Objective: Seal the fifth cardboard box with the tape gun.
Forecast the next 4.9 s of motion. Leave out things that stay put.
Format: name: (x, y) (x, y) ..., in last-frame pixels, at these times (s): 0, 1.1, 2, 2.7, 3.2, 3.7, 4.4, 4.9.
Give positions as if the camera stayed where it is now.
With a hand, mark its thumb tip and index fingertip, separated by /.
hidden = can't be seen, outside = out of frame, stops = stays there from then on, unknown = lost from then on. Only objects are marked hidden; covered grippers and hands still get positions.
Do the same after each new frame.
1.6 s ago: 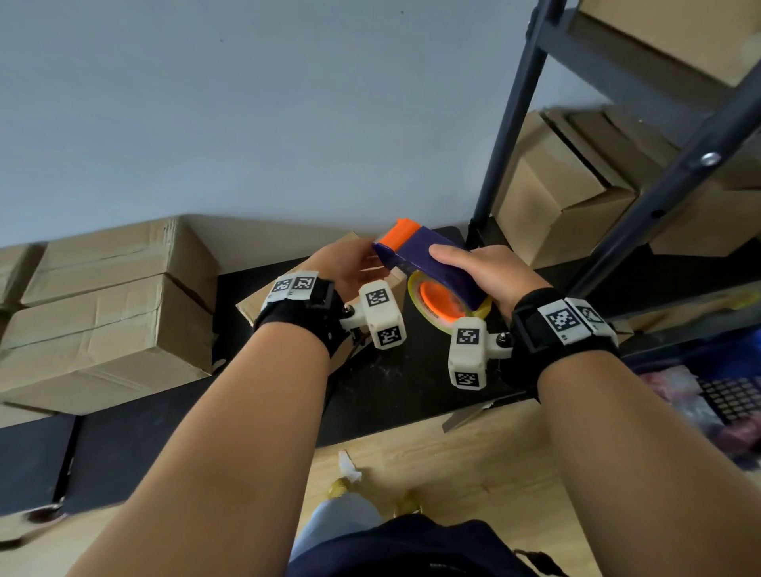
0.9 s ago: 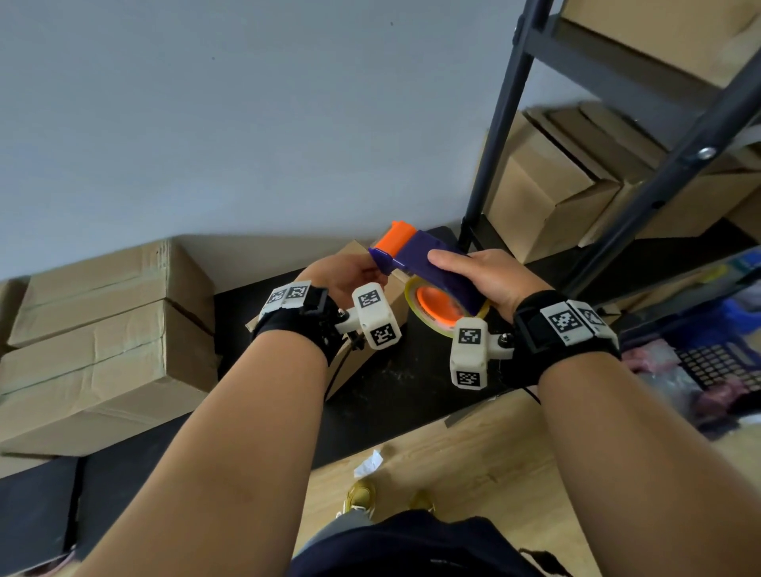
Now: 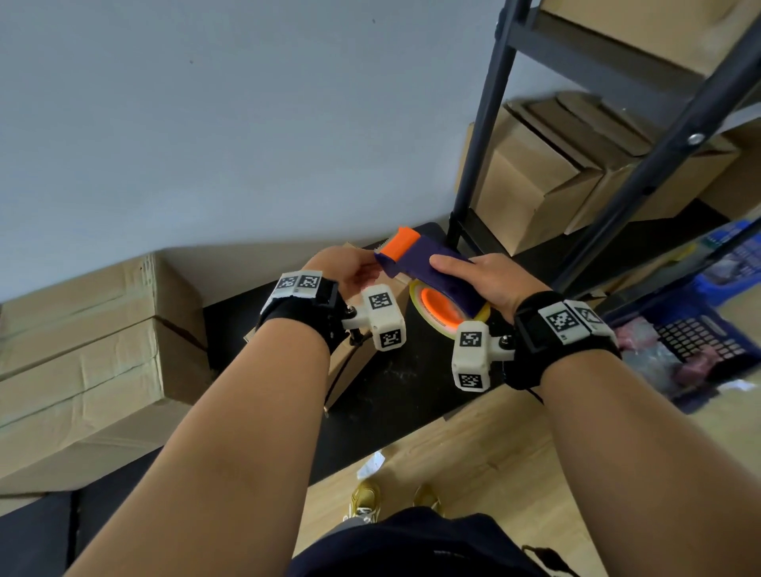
orange and purple tape gun: (434, 278) (451, 288) (443, 292) (455, 307) (461, 324) (454, 302) (457, 331) (451, 304)
brown cardboard box: (345, 333) (345, 333) (345, 333) (326, 310) (334, 309) (330, 308) stops
left hand: (377, 264)/(378, 267) (337, 228)/(335, 238) (341, 240)/(341, 245) (379, 262)/(352, 242) (380, 265)/(353, 244) (378, 264)/(351, 244) stops
right hand: (429, 260)/(438, 287) (437, 275)/(458, 295) (435, 282)/(456, 301) (445, 298)/(464, 324) (441, 308)/(466, 330) (438, 290)/(450, 303) (443, 317)/(463, 326) (444, 317)/(455, 321)

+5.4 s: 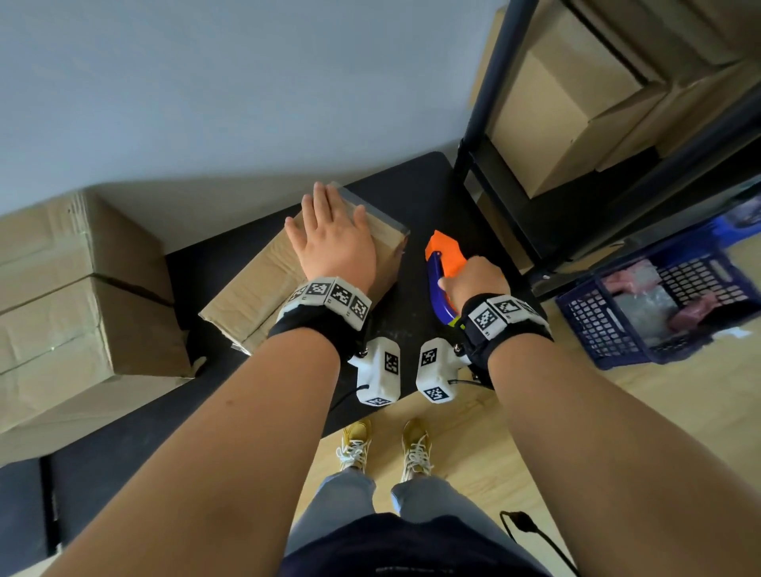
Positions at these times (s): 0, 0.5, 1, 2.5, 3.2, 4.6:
orange and purple tape gun: (448, 271) hidden hidden (436, 281) stops
brown cardboard box: (303, 278) (348, 301) (340, 304) (346, 268) (359, 256) (318, 256)
left hand: (356, 207)/(327, 184) (312, 214)/(297, 208) (308, 221)/(319, 211) (325, 225)/(272, 205) (350, 230)/(319, 192) (349, 224)/(324, 190)
right hand: (443, 280)/(461, 279) (381, 235)/(387, 242) (373, 224)/(358, 214) (341, 250)/(374, 210) (377, 243)/(426, 195) (418, 215)/(411, 214)

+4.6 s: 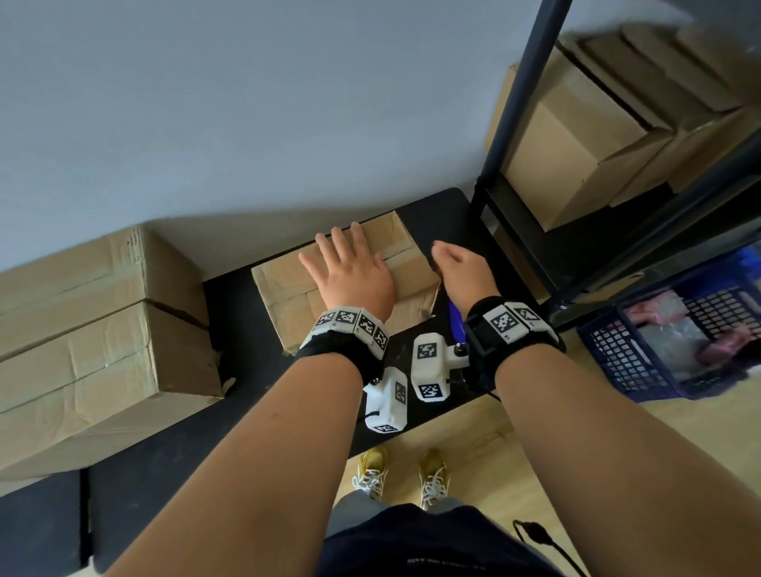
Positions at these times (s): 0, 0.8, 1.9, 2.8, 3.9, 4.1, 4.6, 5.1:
orange and purple tape gun: (458, 321) (482, 291) (544, 280) (556, 298) (559, 309) (591, 327) (618, 325) (572, 270)
brown cardboard box: (345, 285) (348, 287) (348, 293) (341, 280) (359, 293) stops
left hand: (373, 256)/(351, 225) (408, 248)/(390, 220) (420, 194)/(419, 217) (412, 266)/(378, 219) (392, 222)/(397, 231) (403, 208)/(401, 228) (377, 184)/(382, 207) (369, 181)/(360, 196)
right hand: (437, 248)/(431, 246) (457, 311)/(474, 321) (478, 218)/(478, 253) (483, 217)/(479, 251) (465, 224)/(468, 260) (467, 232)/(482, 269) (492, 246)/(503, 278) (474, 236)/(490, 266)

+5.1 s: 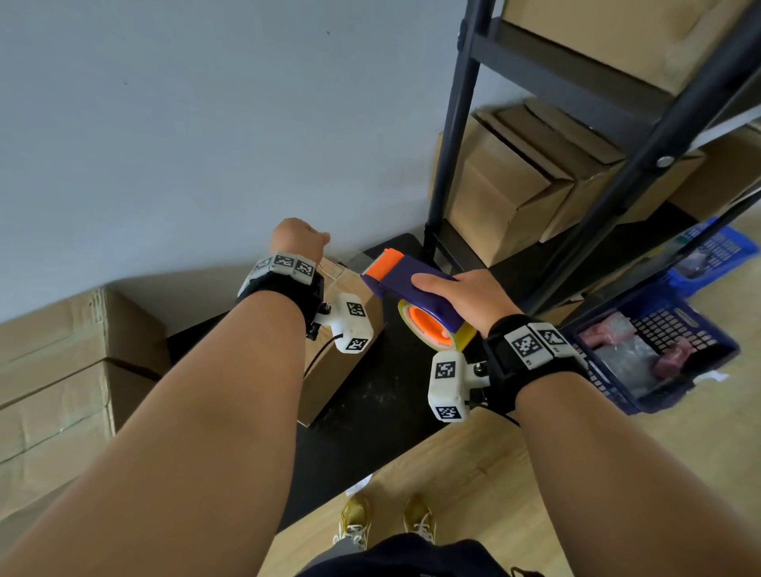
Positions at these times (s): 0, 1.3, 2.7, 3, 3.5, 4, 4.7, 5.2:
orange and purple tape gun: (422, 300) (419, 302) (424, 338) (419, 336) (427, 345) (417, 326) stops
brown cardboard box: (323, 335) (323, 335) (310, 339) (290, 332) (293, 334) (289, 333) (289, 329) (294, 332)
left hand: (323, 234)/(316, 247) (306, 248)/(282, 253) (352, 274)/(316, 258) (359, 272)/(325, 247) (373, 280)/(330, 257) (366, 280)/(328, 257) (339, 273)/(331, 256) (330, 272)/(330, 253)
right hand: (415, 277)/(433, 302) (408, 280)/(427, 302) (415, 316)/(431, 339) (412, 314)/(430, 338) (422, 333)/(438, 359) (406, 306)/(426, 315) (415, 326)/(423, 338) (399, 354)/(421, 346)

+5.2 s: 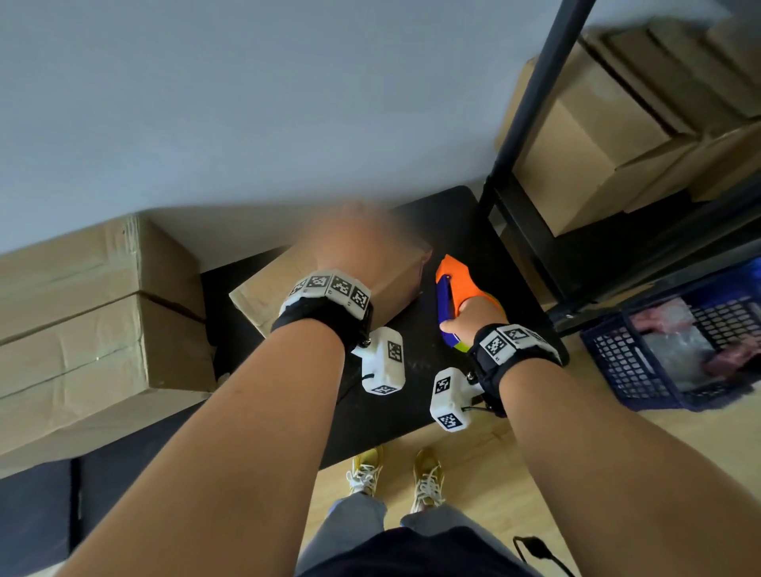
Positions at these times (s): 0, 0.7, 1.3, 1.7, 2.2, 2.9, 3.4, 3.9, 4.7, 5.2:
orange and purple tape gun: (461, 295) hidden hidden hidden hidden hidden hidden hidden (457, 273) (457, 273)
brown cardboard box: (331, 285) (361, 330) (361, 334) (362, 334) (359, 334) (361, 336) (360, 337) (323, 286) (327, 264) (327, 264)
left hand: (377, 224)/(378, 202) (318, 254)/(309, 246) (311, 263)/(325, 231) (315, 258)/(338, 251) (319, 261)/(319, 253) (334, 256)/(328, 251) (333, 258)/(329, 256) (306, 256)/(271, 229) (325, 245)/(246, 236) (323, 246)/(244, 237)
right hand: (440, 322)/(465, 316) (400, 258)/(406, 245) (404, 256)/(395, 224) (404, 254)/(377, 245) (395, 256)/(383, 246) (396, 254)/(385, 229) (393, 250)/(383, 250) (393, 257)/(403, 267) (357, 239)/(410, 237) (382, 235)/(406, 234)

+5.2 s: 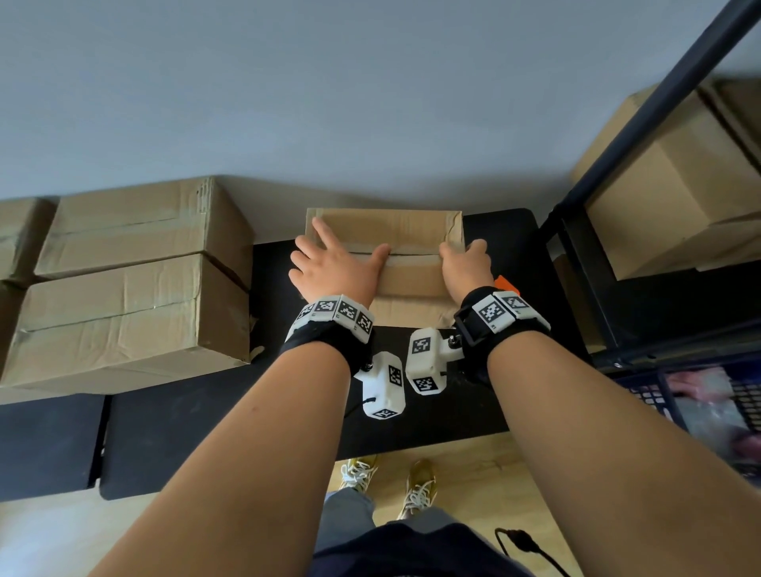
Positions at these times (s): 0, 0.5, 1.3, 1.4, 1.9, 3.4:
orange and purple tape gun: (505, 289) (505, 289) (505, 289) (505, 289) (505, 289) (378, 327)
brown cardboard box: (388, 262) (387, 266) (297, 224) (291, 223) (290, 226) (295, 241)
left hand: (386, 244)/(311, 219) (342, 240)/(294, 227) (260, 258)/(253, 239) (252, 256)/(247, 234) (266, 276)/(247, 224) (290, 398)/(285, 351)
right hand: (446, 243)/(467, 246) (462, 246)/(456, 275) (365, 225)/(381, 222) (364, 227)/(380, 215) (369, 233)/(382, 234) (362, 379)/(373, 359)

